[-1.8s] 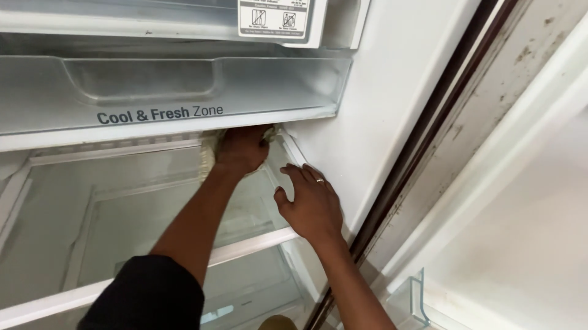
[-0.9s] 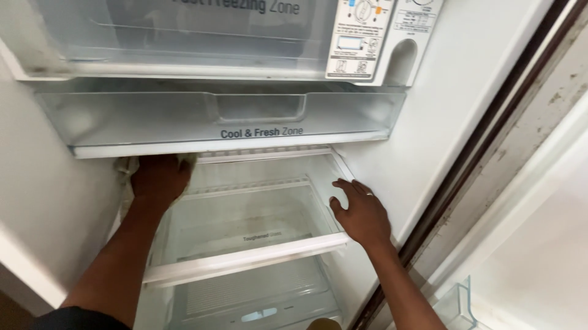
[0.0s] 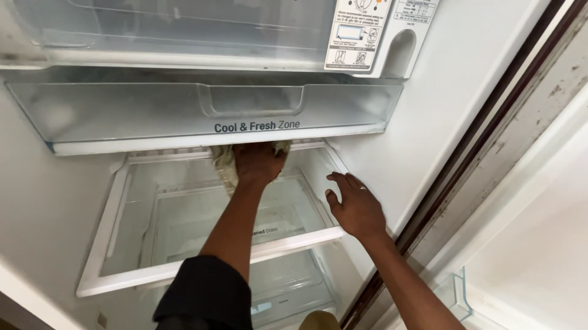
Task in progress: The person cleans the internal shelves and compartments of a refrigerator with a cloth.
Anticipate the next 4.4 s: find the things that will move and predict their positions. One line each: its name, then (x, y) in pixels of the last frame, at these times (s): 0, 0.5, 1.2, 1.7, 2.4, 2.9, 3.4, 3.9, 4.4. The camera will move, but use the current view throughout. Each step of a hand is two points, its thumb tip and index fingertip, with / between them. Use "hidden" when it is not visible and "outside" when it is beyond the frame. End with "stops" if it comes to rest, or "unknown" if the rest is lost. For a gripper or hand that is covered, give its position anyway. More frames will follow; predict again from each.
green checked cloth: (237, 163) (154, 168) (148, 210) (148, 197) (146, 183) (166, 226) (165, 182) (185, 228) (184, 185)
left hand: (288, 147)/(269, 138) (193, 165)/(188, 143) (194, 220)/(182, 192) (193, 202)/(174, 178) (194, 182)/(178, 161) (221, 230)/(203, 199) (216, 179)/(198, 156) (238, 236)/(215, 208) (236, 186)/(214, 161)
right hand: (330, 191)/(331, 177) (331, 188)/(331, 172) (322, 186)/(326, 168) (307, 193)/(320, 165) (304, 193)/(317, 163) (308, 202)/(319, 169) (308, 198)/(319, 167) stops

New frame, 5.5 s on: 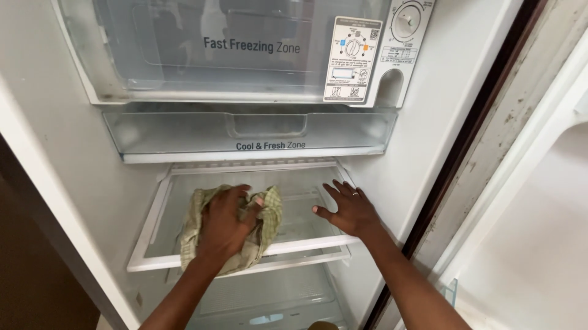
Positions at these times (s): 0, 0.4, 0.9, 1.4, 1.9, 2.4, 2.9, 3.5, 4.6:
green checked cloth: (231, 225) (233, 228) (238, 227) (225, 223) (221, 222) (222, 193) (230, 206) (287, 188) (205, 201)
left hand: (259, 204)/(248, 188) (251, 205)/(251, 203) (259, 211)/(254, 211) (203, 219)/(191, 203) (266, 225)/(256, 201) (247, 189)/(247, 172) (262, 202)/(256, 184) (312, 193)/(314, 177) (237, 192)/(233, 178)
right hand: (314, 210)/(327, 184) (315, 210)/(328, 184) (315, 209)/(329, 184) (316, 209)/(329, 184) (316, 211)/(330, 185) (316, 209)/(329, 184) (317, 209)/(328, 183) (318, 211)/(328, 185) (338, 201)/(341, 203)

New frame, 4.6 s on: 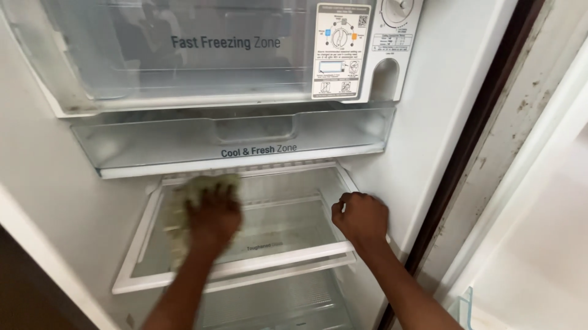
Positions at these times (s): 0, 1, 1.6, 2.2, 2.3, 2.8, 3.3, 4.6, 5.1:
green checked cloth: (200, 213) (155, 232) (320, 229) (194, 206) (254, 195) (315, 203) (205, 216) (289, 180) (243, 184)
left hand: (233, 201)/(229, 187) (195, 216)/(191, 197) (360, 233)/(352, 208) (242, 199)/(232, 182) (284, 193)/(270, 173) (347, 214)/(348, 194) (245, 208)/(239, 191) (319, 174)/(317, 151) (271, 179)/(265, 157)
right hand: (340, 205)/(344, 207) (345, 210)/(345, 202) (334, 203)/(337, 186) (327, 196)/(333, 193) (331, 195)/(335, 191) (343, 191)/(346, 185) (331, 211)/(336, 193) stops

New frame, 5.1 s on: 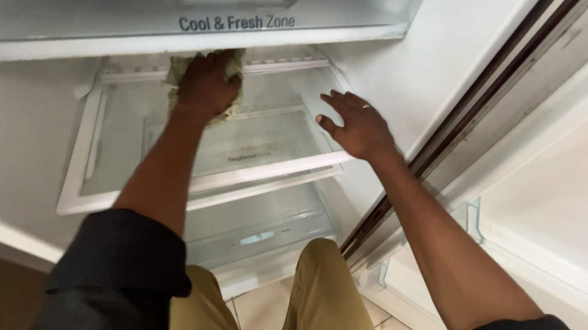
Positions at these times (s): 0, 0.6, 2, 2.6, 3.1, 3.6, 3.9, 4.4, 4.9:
green checked cloth: (204, 84) (110, 97) (163, 107) (156, 121) (175, 132) (235, 151) (107, 168) (301, 134) (311, 95)
left hand: (240, 77)/(232, 46) (143, 80)/(126, 58) (202, 87)/(172, 65) (197, 118)/(192, 95) (212, 116)/(197, 92) (277, 169)/(272, 141) (149, 160)/(150, 141) (347, 138)/(341, 106) (346, 117)/(338, 79)
right hand: (318, 118)/(324, 96) (312, 118)/(319, 97) (313, 125)/(320, 102) (336, 120)/(330, 112) (330, 111)/(331, 110) (335, 110)/(338, 111) (334, 109)/(337, 108) (329, 100)/(333, 77) (329, 96)/(342, 71)

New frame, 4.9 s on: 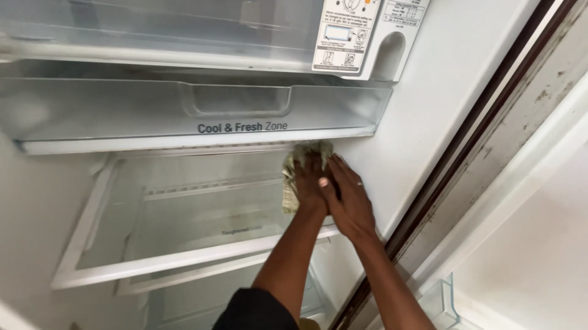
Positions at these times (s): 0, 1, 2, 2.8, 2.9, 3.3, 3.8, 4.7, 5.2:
green checked cloth: (305, 172) (154, 177) (175, 183) (276, 168) (282, 163) (217, 176) (121, 194) (124, 218) (286, 201)
left hand: (336, 192)/(328, 159) (195, 153)/(187, 146) (218, 163)/(189, 144) (315, 158)/(300, 143) (323, 159)/(314, 140) (260, 159)/(252, 161) (162, 176)/(153, 155) (174, 219)/(163, 195) (319, 207)/(315, 183)
right hand: (322, 180)/(332, 158) (316, 190)/(320, 178) (317, 193)/(324, 177) (319, 194)/(330, 176) (321, 194)/(331, 178) (321, 196)/(327, 181) (323, 199)/(329, 183) (331, 197)/(328, 191) (330, 195)/(328, 186)

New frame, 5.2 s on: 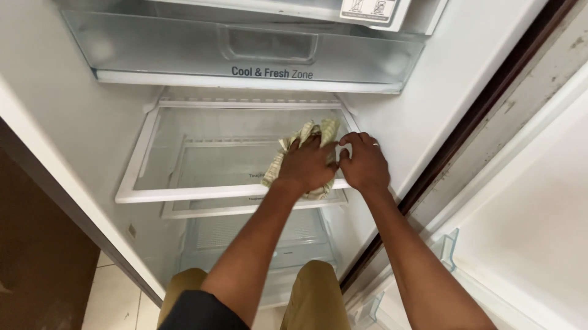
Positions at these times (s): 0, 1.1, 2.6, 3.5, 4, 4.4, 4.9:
green checked cloth: (301, 156) (172, 143) (287, 139) (286, 123) (314, 144) (292, 168) (162, 158)
left hand: (332, 163)/(332, 142) (200, 137)/(196, 117) (308, 136)/(302, 117) (317, 116)/(310, 96) (345, 167)/(346, 140) (318, 198)/(328, 176) (195, 160)/(190, 135)
right hand: (344, 153)/(344, 145) (348, 156)/(343, 144) (339, 153)/(335, 146) (342, 147)/(338, 142) (350, 141)/(351, 137) (348, 140)/(348, 138) (343, 146)/(342, 148)

